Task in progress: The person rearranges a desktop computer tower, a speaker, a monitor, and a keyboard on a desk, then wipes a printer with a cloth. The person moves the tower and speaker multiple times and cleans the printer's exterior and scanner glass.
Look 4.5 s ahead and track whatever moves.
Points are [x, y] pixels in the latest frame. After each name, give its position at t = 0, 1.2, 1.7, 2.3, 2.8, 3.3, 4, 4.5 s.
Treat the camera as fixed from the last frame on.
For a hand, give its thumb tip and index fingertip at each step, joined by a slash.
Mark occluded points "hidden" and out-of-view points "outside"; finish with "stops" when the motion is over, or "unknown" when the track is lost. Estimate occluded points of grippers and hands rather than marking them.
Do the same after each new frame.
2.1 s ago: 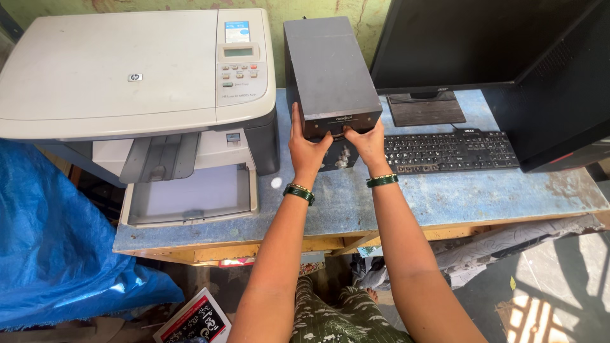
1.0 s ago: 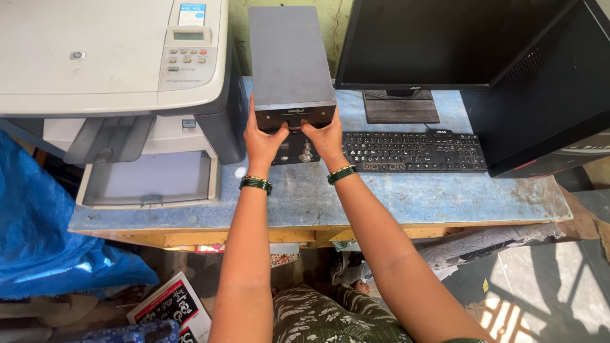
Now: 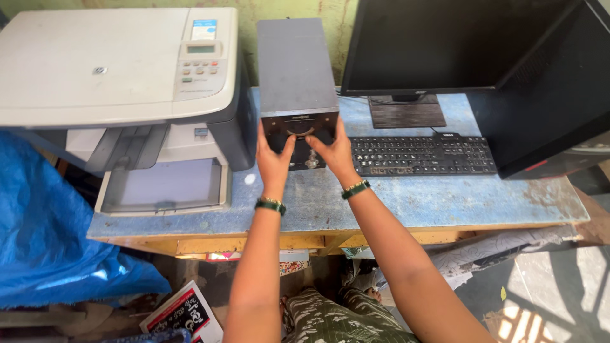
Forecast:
grey and black box speaker: [296, 91] [268, 105] stops
black keyboard: [419, 156] [417, 160] [414, 162] [412, 165] [403, 168] stops
black computer tower: [553, 105] [553, 105] [553, 105] [553, 105] [553, 105] [553, 105] [538, 99] [546, 89]
left hand: [293, 136]/[260, 116] [414, 180]/[396, 158] [416, 183]/[396, 162] [414, 158]/[396, 139] [424, 137]/[407, 114] [550, 149]/[544, 103] [592, 157]/[590, 96] [595, 152]/[608, 89]
right hand: [308, 139]/[327, 112] [450, 164]/[457, 149] [444, 168]/[452, 152] [442, 150]/[450, 136] [465, 119]/[487, 100] outside outside outside

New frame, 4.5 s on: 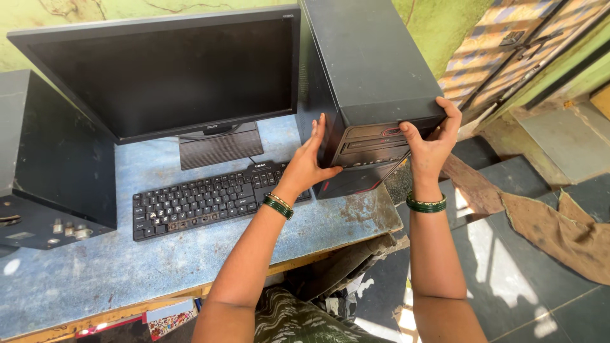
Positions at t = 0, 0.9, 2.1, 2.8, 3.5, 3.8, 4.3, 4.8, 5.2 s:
grey and black box speaker: [46, 164] [46, 164] [46, 164] [46, 164] [46, 164] [46, 164] [46, 164] [46, 164] [24, 140]
black computer tower: [367, 91] [368, 89] [335, 133] stops
left hand: [342, 170]/[320, 109] [355, 176]/[326, 119] [283, 191]/[251, 150] [203, 193]/[184, 176] [200, 192]/[184, 176] [200, 195]/[185, 179] [188, 205]/[166, 186] [0, 226]/outside outside
right hand: [400, 123]/[438, 99] [409, 121]/[447, 93] [293, 172]/[307, 161] [238, 184]/[248, 162] [236, 183]/[248, 162] [239, 183]/[249, 162] [241, 182]/[251, 162] [82, 212]/[74, 166] outside

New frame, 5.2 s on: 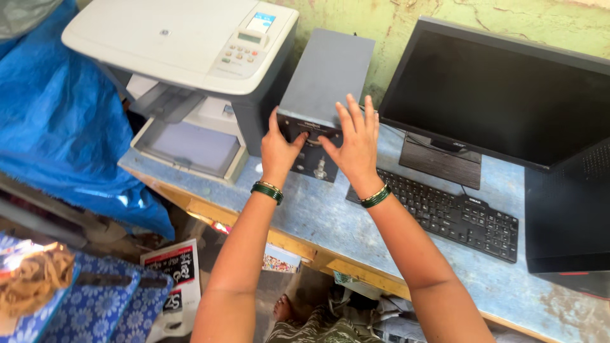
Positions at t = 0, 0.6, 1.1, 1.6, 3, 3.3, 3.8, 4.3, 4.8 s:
left hand: [306, 134]/[277, 107] [309, 134]/[298, 115] [309, 134]/[294, 104] [310, 133]/[294, 104] [312, 133]/[290, 107] [306, 153]/[282, 126] [291, 185]/[256, 161] [197, 235]/[151, 223] outside
right hand: [323, 139]/[338, 104] [321, 134]/[330, 104] [322, 133]/[331, 104] [321, 133]/[333, 103] [324, 132]/[336, 104] [323, 140]/[343, 111] [298, 177]/[321, 148] [199, 220]/[204, 186] outside

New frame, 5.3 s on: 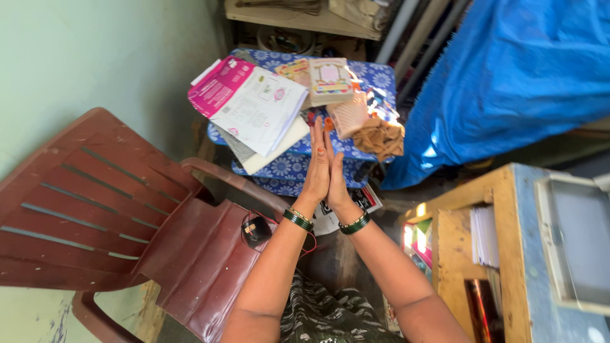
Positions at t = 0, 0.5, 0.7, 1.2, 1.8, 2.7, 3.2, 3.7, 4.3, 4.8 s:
tan cloth: [379, 138] [379, 138] [379, 138] [379, 138] [359, 140] [418, 130] [496, 193] [579, 224] outside outside
left hand: [320, 148]/[317, 119] [315, 106]/[309, 87] [320, 90]/[312, 72] [349, 113]/[342, 98] [358, 144]/[351, 122] [402, 133]/[398, 130] [495, 178]/[488, 181] [593, 220]/[584, 222] outside outside
right hand: [342, 152]/[325, 128] [335, 107]/[317, 88] [332, 93]/[316, 82] [360, 90]/[353, 76] [361, 146]/[368, 127] [440, 128]/[442, 119] [518, 201]/[523, 193] [595, 231]/outside outside outside

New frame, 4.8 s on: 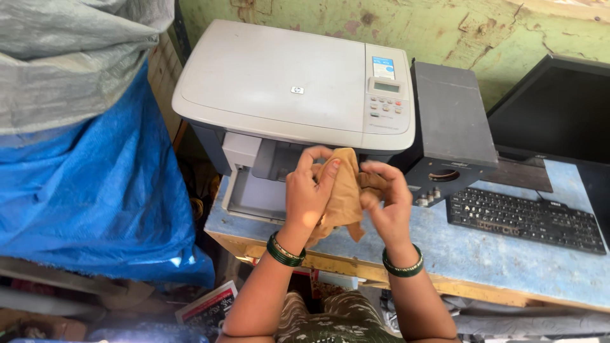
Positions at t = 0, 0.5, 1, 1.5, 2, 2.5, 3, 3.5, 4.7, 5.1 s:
tan cloth: [343, 195] [305, 157] [270, 116] [219, 102] [239, 108] [297, 116] [321, 123] [313, 117] [293, 108] [314, 101]
left hand: [335, 161]/[328, 157] [242, 128]/[238, 117] [182, 44]/[207, 49] [154, 47]/[189, 31] [227, 82]/[225, 60] [259, 101]/[251, 74] [277, 105]/[269, 77] [277, 105]/[274, 80] [297, 91]/[280, 66] [334, 98]/[317, 68]
right hand: [359, 193]/[374, 169] [314, 156]/[323, 121] [236, 104]/[252, 74] [182, 99]/[185, 70] [215, 107]/[218, 78] [278, 102]/[285, 75] [304, 113]/[311, 87] [293, 101]/[302, 77] [333, 69]/[326, 55] [373, 85]/[363, 63]

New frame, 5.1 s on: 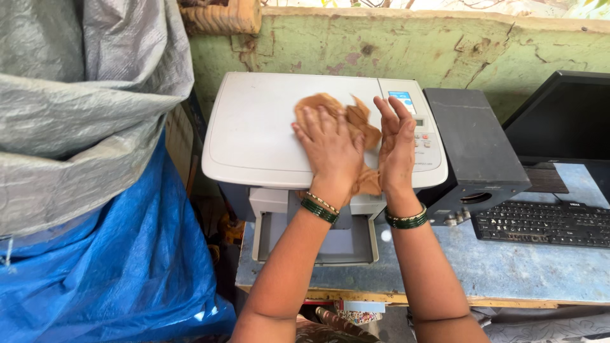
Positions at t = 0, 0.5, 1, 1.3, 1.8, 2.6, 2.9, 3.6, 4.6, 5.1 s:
tan cloth: [339, 138] [348, 141] [322, 139] [312, 142] [278, 139] [268, 117] [286, 121] [325, 112] [384, 123] [398, 117]
left hand: [362, 134]/[339, 106] [366, 136]/[352, 110] [342, 130]/[323, 101] [246, 112]/[228, 100] [244, 111]/[217, 94] [256, 122]/[227, 97] [271, 97]/[254, 78] [335, 86]/[317, 66] [369, 99]/[355, 76] [383, 105]/[364, 87]
right hand: [413, 123]/[392, 99] [425, 132]/[403, 105] [382, 130]/[372, 107] [330, 130]/[322, 111] [250, 144]/[237, 111] [235, 94]/[226, 73] [266, 102]/[255, 75] [371, 127]/[364, 105] [370, 98]/[366, 87] [387, 97]/[383, 81]

